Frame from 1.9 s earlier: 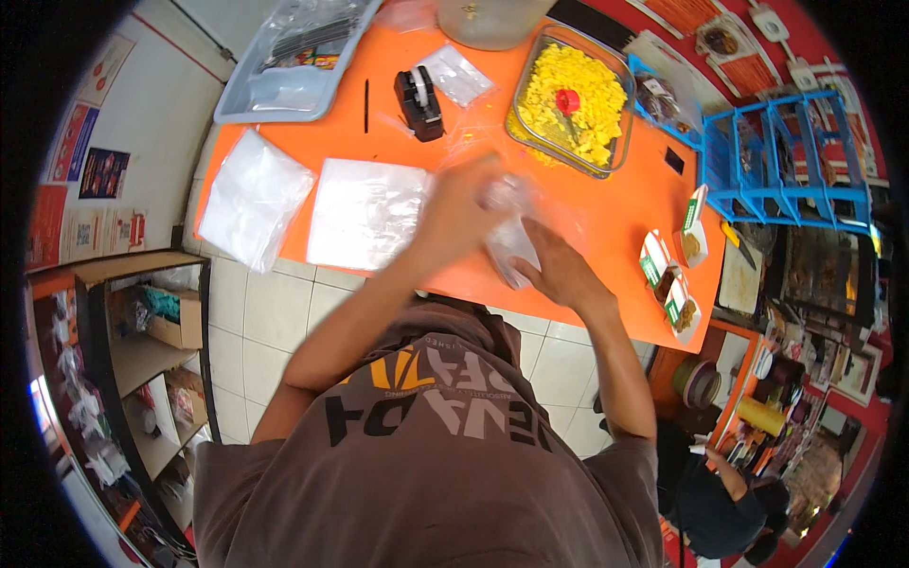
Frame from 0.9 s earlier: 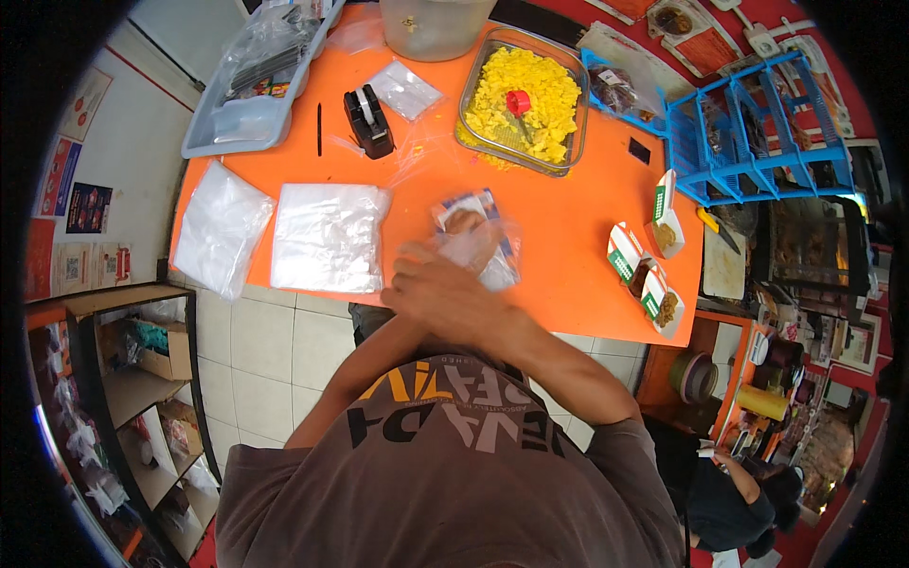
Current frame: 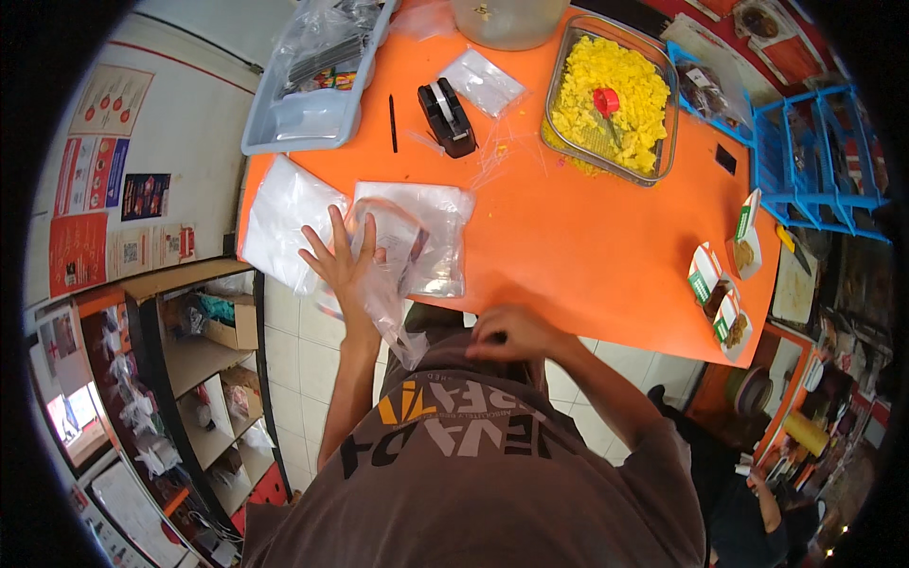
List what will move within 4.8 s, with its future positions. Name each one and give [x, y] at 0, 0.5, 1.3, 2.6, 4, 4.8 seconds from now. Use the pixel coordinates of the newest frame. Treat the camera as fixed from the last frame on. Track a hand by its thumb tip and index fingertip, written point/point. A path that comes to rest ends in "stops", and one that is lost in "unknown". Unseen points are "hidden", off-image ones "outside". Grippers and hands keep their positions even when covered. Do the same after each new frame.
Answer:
orange and blue food box in a clear plastic bag: [391, 253] [374, 244] [364, 246] [365, 255] [150, 355] hidden
left hand: [377, 247]/[372, 213] [367, 257]/[373, 251] [356, 261]/[359, 254] [377, 291]/[369, 279] [199, 459]/[188, 463] [316, 481]/[324, 480]
right hand: [483, 318]/[479, 305] [561, 185]/[564, 185] [356, 281]/[353, 264] [381, 272]/[383, 268] [143, 348]/[151, 345] [236, 470]/[240, 466]

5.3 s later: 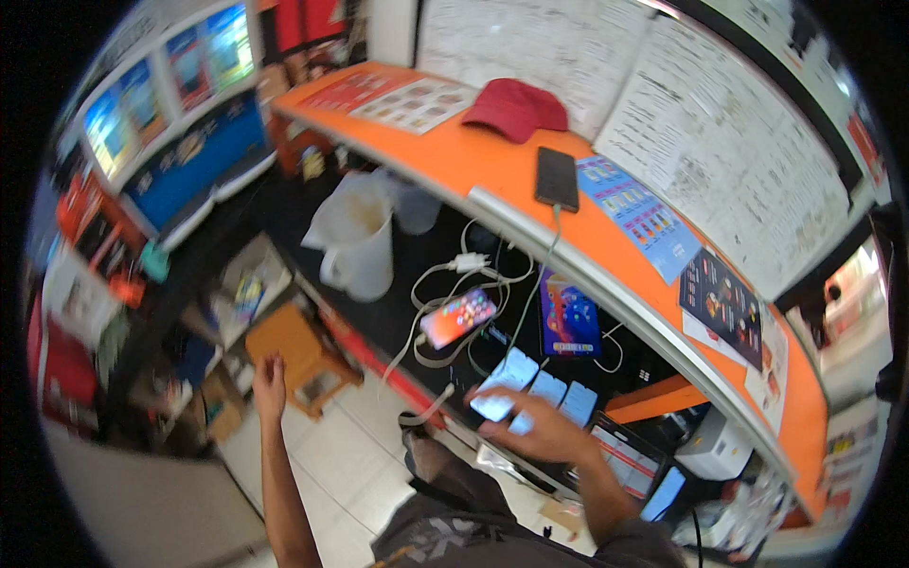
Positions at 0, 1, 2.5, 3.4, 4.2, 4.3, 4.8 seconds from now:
roll of sealing film in a knotted clear bag: [707, 523] [707, 523] [707, 523] [707, 523] [711, 491] [712, 492] [433, 489]
left hand: [280, 371]/[282, 371] [405, 292]/[406, 298] [336, 391]/[335, 394] [306, 432]/[305, 438] [358, 470]/[356, 473] [366, 482]/[362, 484] [400, 509]/[393, 450]
right hand: [501, 434]/[492, 408] [543, 207]/[582, 191] [560, 213]/[590, 183] [545, 367]/[566, 347] [745, 473]/[737, 488] [741, 483]/[737, 489] [476, 460]/[480, 452]

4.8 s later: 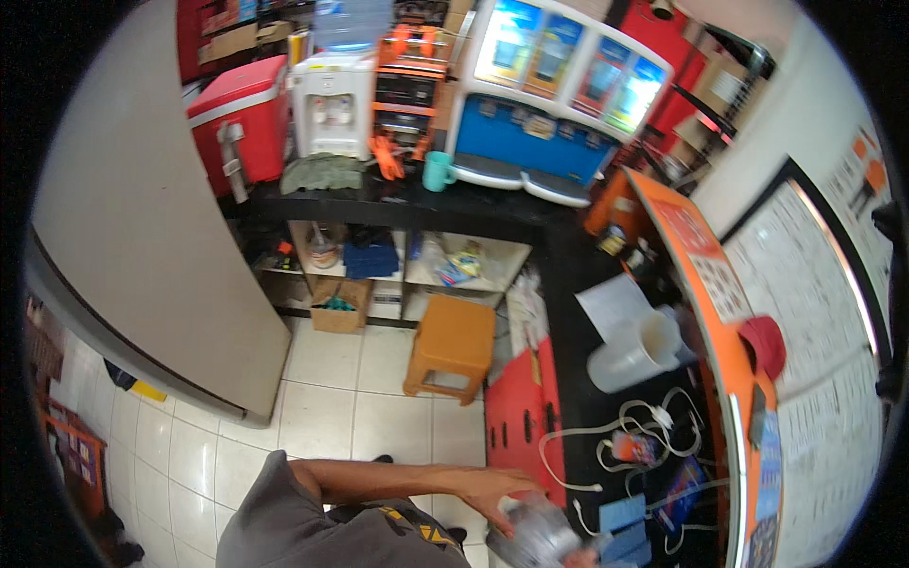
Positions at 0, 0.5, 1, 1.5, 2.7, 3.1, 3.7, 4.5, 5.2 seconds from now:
roll of sealing film in a knotted clear bag: [537, 535] [284, 311] [311, 193] [307, 173] [288, 165] [291, 162] [318, 171] [318, 167] [308, 151]
metal spindle with orange star-shaped flanges: [386, 158] [386, 158] [386, 158] [386, 158] [463, 20] [455, 9] [437, 38] [440, 39] [418, 32]
left hand: [502, 531]/[535, 489] [315, 367]/[338, 344] [304, 236]/[319, 244] [295, 206]/[316, 221] [285, 204]/[305, 216] [283, 200]/[302, 211] [302, 202]/[313, 215] [306, 202]/[318, 214] [296, 191]/[314, 203]
right hand: [563, 537]/[569, 534] [334, 333]/[338, 343] [331, 243]/[326, 246] [373, 169]/[374, 165] [467, 39]/[475, 33] [460, 15]/[460, 11] [446, 43]/[446, 38] [447, 43]/[445, 39] [450, 10]/[452, 3]

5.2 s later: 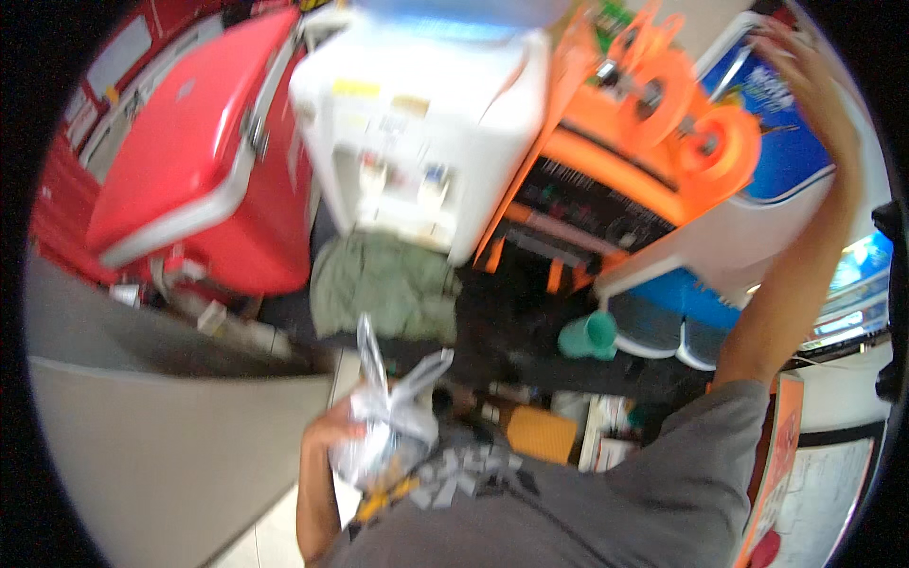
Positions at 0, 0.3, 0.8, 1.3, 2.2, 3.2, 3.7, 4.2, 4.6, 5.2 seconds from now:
roll of sealing film in a knotted clear bag: [384, 440] [363, 455] [351, 468] [340, 472] [338, 464] [321, 482] [353, 553] outside outside outside
green cloth: [384, 287] [384, 287] [376, 282] [413, 299] [454, 307] [518, 373] outside outside hidden hidden
left hand: [363, 436]/[384, 384] [332, 449]/[356, 392] [325, 462]/[343, 408] [319, 461]/[334, 414] [321, 451]/[339, 405] [297, 466]/[336, 434] [361, 548]/[394, 524] outside outside outside
right hand: [750, 54]/[746, 31] [484, 338]/[482, 318] [364, 283]/[371, 252] [449, 320]/[444, 315] [445, 328]/[443, 314] [514, 420]/[511, 400] outside outside unknown

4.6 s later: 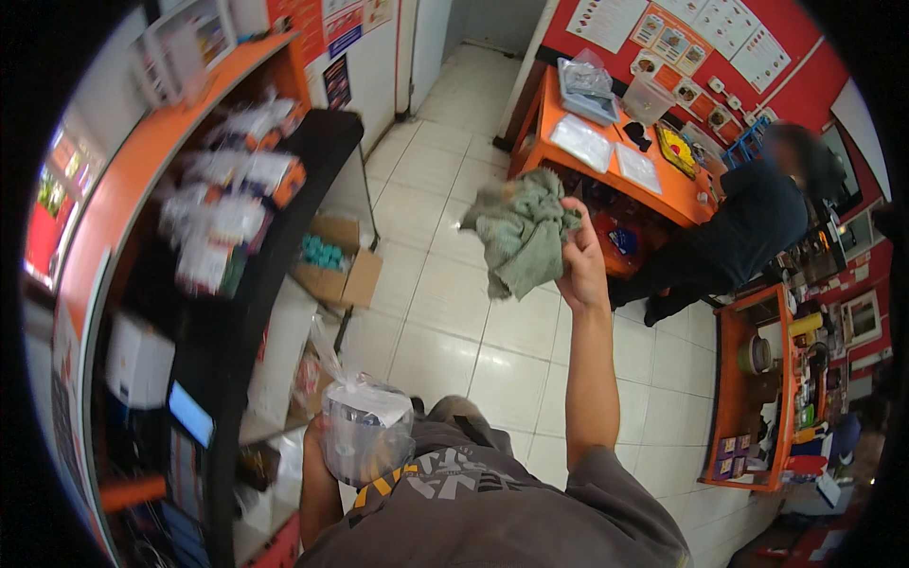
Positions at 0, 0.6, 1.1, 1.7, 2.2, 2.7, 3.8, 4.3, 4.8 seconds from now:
roll of sealing film in a knotted clear bag: [368, 432] [385, 170] [420, 80] [444, 32] [481, 18] [489, 15] [499, 11] stops
green cloth: [521, 231] [482, 95] [486, 48] [525, 42] [551, 47] [551, 47] [573, 72] [569, 76] [567, 57]
left hand: [311, 415]/[332, 411] [373, 141]/[383, 156] [400, 67]/[408, 78] [438, 21]/[442, 31] [483, 10]/[486, 19] [487, 4]/[488, 13] [501, 2]/[499, 11] [502, 2]/[500, 12] [511, 11]/[513, 21]
right hand: [552, 252]/[560, 203] [497, 80]/[496, 69] [491, 35]/[492, 31] [535, 29]/[538, 29] [581, 57]/[587, 61] [614, 59]/[613, 63] [577, 83]/[581, 84] [589, 83]/[586, 82] [581, 50]/[588, 52]

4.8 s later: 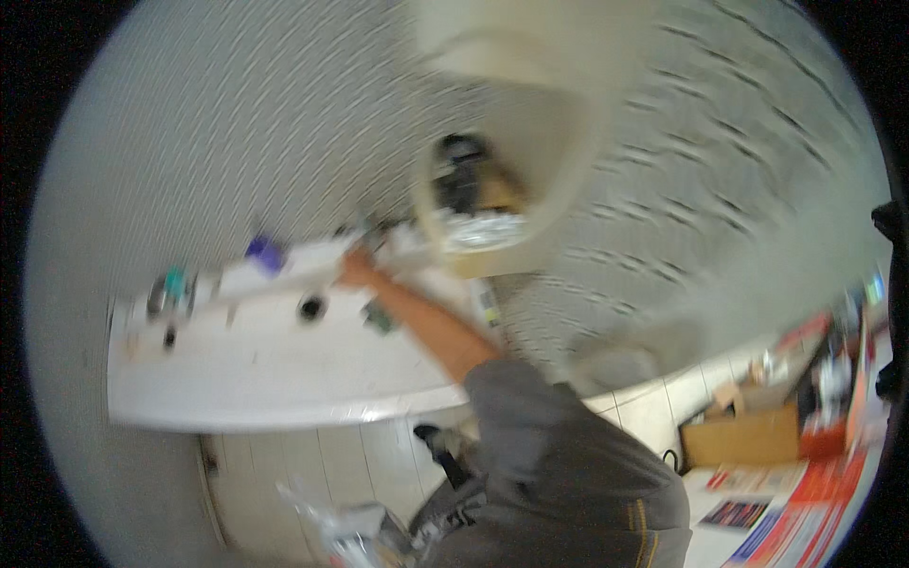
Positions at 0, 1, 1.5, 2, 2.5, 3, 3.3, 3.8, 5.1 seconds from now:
roll of sealing film in a knotted clear bag: [366, 540] [637, 468] [728, 360] [757, 316] [763, 243] [754, 196] [736, 186] [722, 137] [689, 90]
left hand: [318, 513]/[331, 490] [621, 444]/[623, 426] [720, 334]/[724, 339] [751, 295]/[752, 306] [770, 228]/[758, 224] [760, 195]/[749, 176] [733, 169]/[730, 174] [719, 130]/[715, 131] [688, 85]/[684, 86]
right hand: [334, 278]/[337, 259] [697, 468]/[703, 461] [715, 414]/[712, 412] [771, 351]/[767, 352] [769, 254]/[759, 254] [748, 195]/[739, 197] [733, 174]/[728, 179] [720, 127]/[714, 133] [685, 85]/[683, 89]

